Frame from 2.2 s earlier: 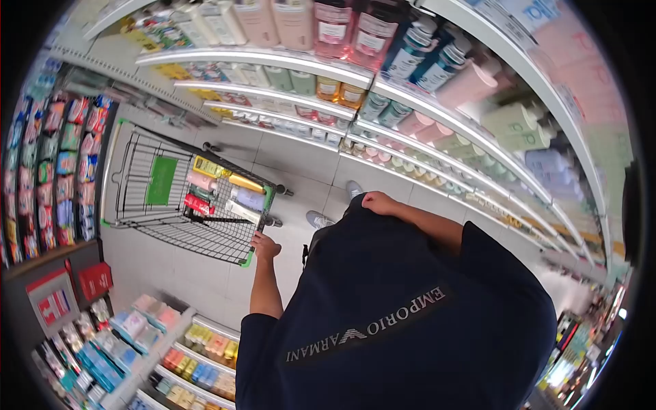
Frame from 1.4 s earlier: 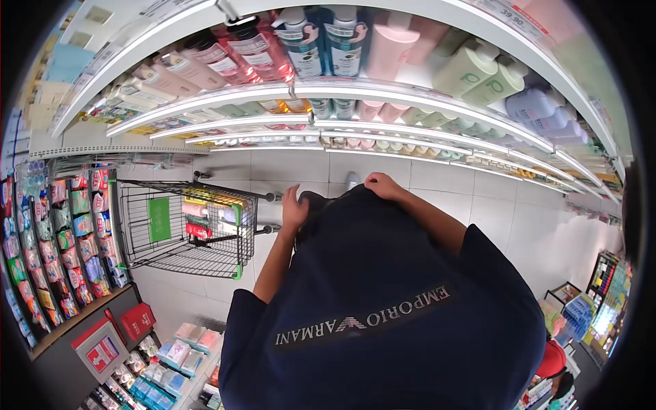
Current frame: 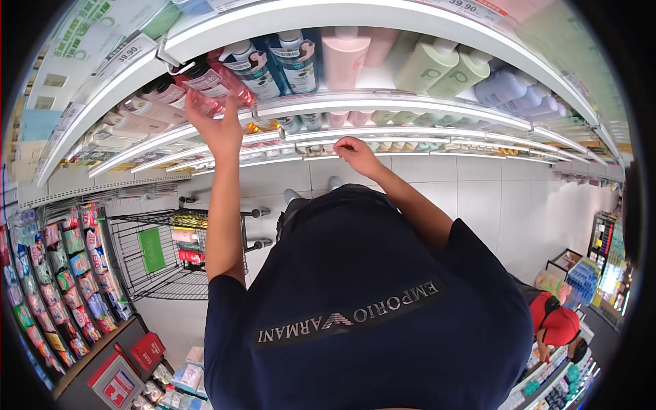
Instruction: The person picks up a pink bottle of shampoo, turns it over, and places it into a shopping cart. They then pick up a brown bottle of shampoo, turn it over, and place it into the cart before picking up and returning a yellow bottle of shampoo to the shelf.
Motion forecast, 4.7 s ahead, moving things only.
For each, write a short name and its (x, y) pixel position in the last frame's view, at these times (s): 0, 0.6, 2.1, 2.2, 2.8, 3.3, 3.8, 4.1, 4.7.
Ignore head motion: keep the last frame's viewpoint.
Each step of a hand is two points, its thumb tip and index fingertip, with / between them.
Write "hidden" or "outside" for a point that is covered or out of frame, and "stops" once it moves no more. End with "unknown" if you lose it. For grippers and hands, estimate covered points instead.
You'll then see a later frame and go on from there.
pink shampoo bottle with black pump: (211, 84) (206, 84) (194, 134) (208, 142) (238, 154) (227, 170) (227, 169) (232, 177) (229, 173)
left hand: (233, 93)/(193, 91) (227, 72)/(178, 78) (214, 121)/(158, 134) (230, 132)/(169, 132) (239, 134)/(196, 129) (188, 154)/(205, 136) (175, 155)/(209, 131) (171, 158)/(213, 127) (194, 163)/(194, 145)
right hand: (336, 150)/(335, 149) (336, 161)/(334, 160) (299, 167)/(298, 151) (282, 175)/(279, 137) (259, 197)/(253, 160) (238, 210)/(234, 176) (238, 207)/(234, 175) (249, 204)/(237, 180) (236, 210)/(227, 174)

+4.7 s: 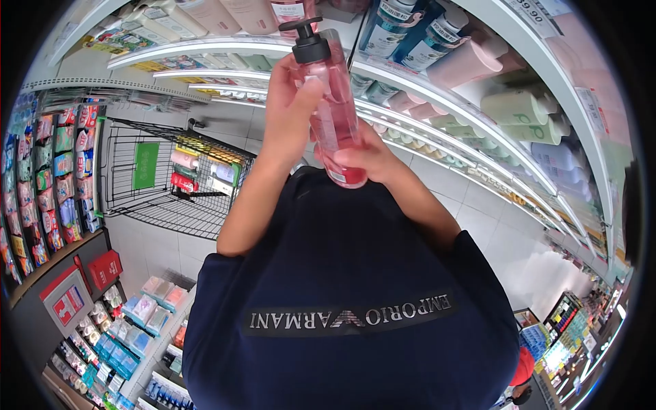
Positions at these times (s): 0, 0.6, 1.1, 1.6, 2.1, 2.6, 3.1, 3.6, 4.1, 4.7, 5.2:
pink shampoo bottle with black pump: (331, 110) (345, 128) (362, 133) (344, 147) (272, 175) (242, 204) (247, 205) (247, 207) (239, 213) (248, 210) (249, 209)
left hand: (317, 78)/(309, 58) (307, 70)/(354, 69) (337, 83)/(363, 83) (308, 104)/(329, 101) (246, 156)/(271, 128) (196, 182)/(248, 156) (219, 186)/(264, 161) (206, 174)/(262, 165) (200, 186)/(249, 177) (213, 189)/(262, 176) (214, 190)/(264, 171)
right hand: (329, 155)/(319, 110) (388, 144)/(309, 145) (400, 156)/(332, 154) (379, 175)/(325, 174) (270, 202)/(276, 163) (257, 222)/(262, 193) (252, 229)/(258, 208) (265, 220)/(256, 206) (259, 224)/(248, 214) (269, 221)/(257, 211) (270, 221)/(258, 210)

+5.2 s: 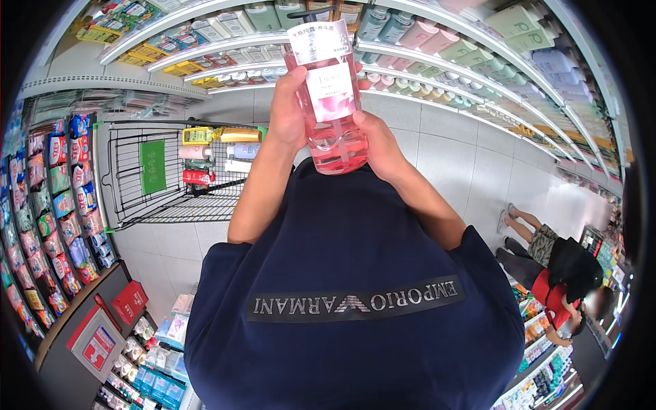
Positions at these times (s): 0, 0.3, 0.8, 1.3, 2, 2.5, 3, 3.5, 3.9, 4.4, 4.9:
pink shampoo bottle with black pump: (330, 99) (327, 101) (325, 103) (328, 103) (332, 101) (333, 100) (333, 100) (328, 97) (315, 95) (325, 85) (311, 106)
left hand: (297, 62)/(345, 52) (296, 62)/(342, 56) (289, 63)/(341, 55) (293, 61)/(346, 54) (298, 59)/(349, 52) (313, 62)/(351, 54) (295, 57)/(351, 53) (287, 54)/(343, 48) (268, 52)/(330, 41) (322, 64)/(310, 46) (287, 77)/(328, 46)
right hand: (356, 110)/(329, 114) (354, 113)/(328, 118) (351, 114)/(326, 119) (353, 115)/(329, 118) (358, 114)/(332, 121) (358, 114)/(334, 121) (359, 115)/(335, 123) (348, 126)/(331, 119) (332, 163)/(326, 118) (328, 143)/(350, 91) (330, 150)/(342, 92)

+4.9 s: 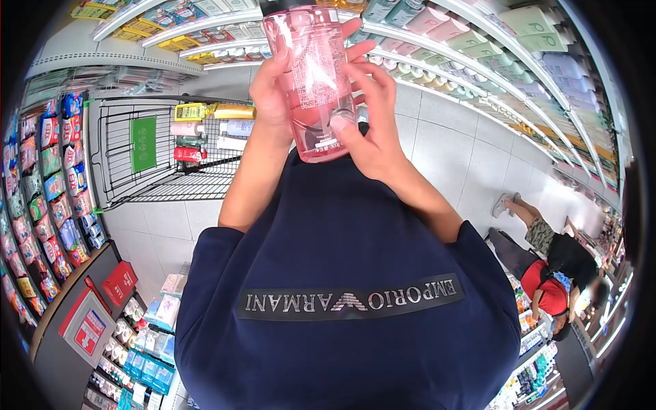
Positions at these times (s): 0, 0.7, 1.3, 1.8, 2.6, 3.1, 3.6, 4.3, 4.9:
pink shampoo bottle with black pump: (313, 78) (345, 75) (341, 69) (341, 69) (350, 73) (349, 72) (344, 70) stops
left hand: (288, 44)/(336, 17) (317, 58)/(331, 19) (301, 38)/(315, 15) (284, 32)/(330, 12) (308, 35)/(340, 22) (360, 70)/(343, 18) (364, 82)/(347, 19) (328, 47)/(332, 18) (317, 50)/(323, 24)
right hand: (330, 128)/(348, 66) (354, 109)/(368, 54) (354, 103)/(370, 49) (373, 95)/(375, 49) (375, 98)/(378, 54) (379, 98)/(379, 55) (372, 98)/(378, 54) (360, 102)/(373, 56) (358, 103)/(372, 54)

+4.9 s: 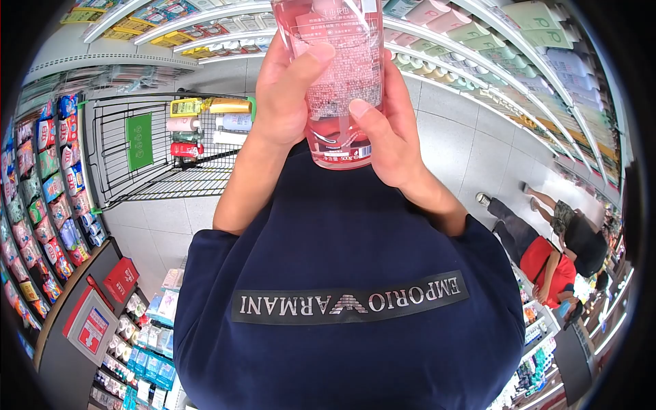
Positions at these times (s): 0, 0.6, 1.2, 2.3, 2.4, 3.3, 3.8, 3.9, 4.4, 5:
pink shampoo bottle with black pump: (333, 70) (333, 68) (340, 69) (355, 79) (355, 79) (358, 76) (342, 60) (334, 56) (323, 52) (321, 53)
left hand: (307, 47)/(314, 18) (327, 55)/(317, 21) (287, 28)/(331, 16) (310, 35)/(353, 26) (309, 35)/(352, 25) (309, 33)/(350, 21) (289, 19)/(336, 11) (278, 16)/(320, 7) (264, 15)/(299, 0) (266, 9)/outside
right hand: (352, 103)/(368, 49) (353, 103)/(368, 49) (378, 78)/(365, 52) (394, 67)/(363, 59) (396, 68)/(363, 64) (412, 67)/(369, 54) (372, 76)/(370, 47) (348, 97)/(369, 43) (335, 110)/(354, 49) (363, 83)/(351, 55)

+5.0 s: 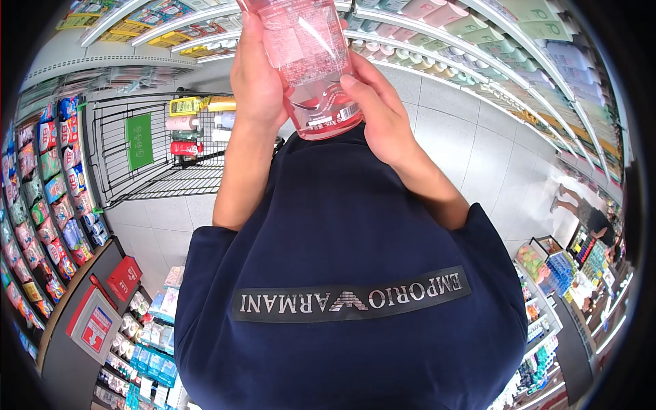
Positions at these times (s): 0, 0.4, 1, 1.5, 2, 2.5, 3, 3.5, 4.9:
pink shampoo bottle with black pump: (303, 49) (302, 47) (300, 46) (299, 44) (299, 45) (306, 45) (298, 40) (298, 54) (289, 65)
right hand: (348, 77)/(337, 49) (333, 79)/(328, 49) (319, 84)/(327, 48) (320, 77)/(330, 50) (344, 59)/(337, 54) (320, 74)/(335, 53) (297, 109)/(334, 42) (307, 122)/(329, 34) (314, 86)/(325, 66)

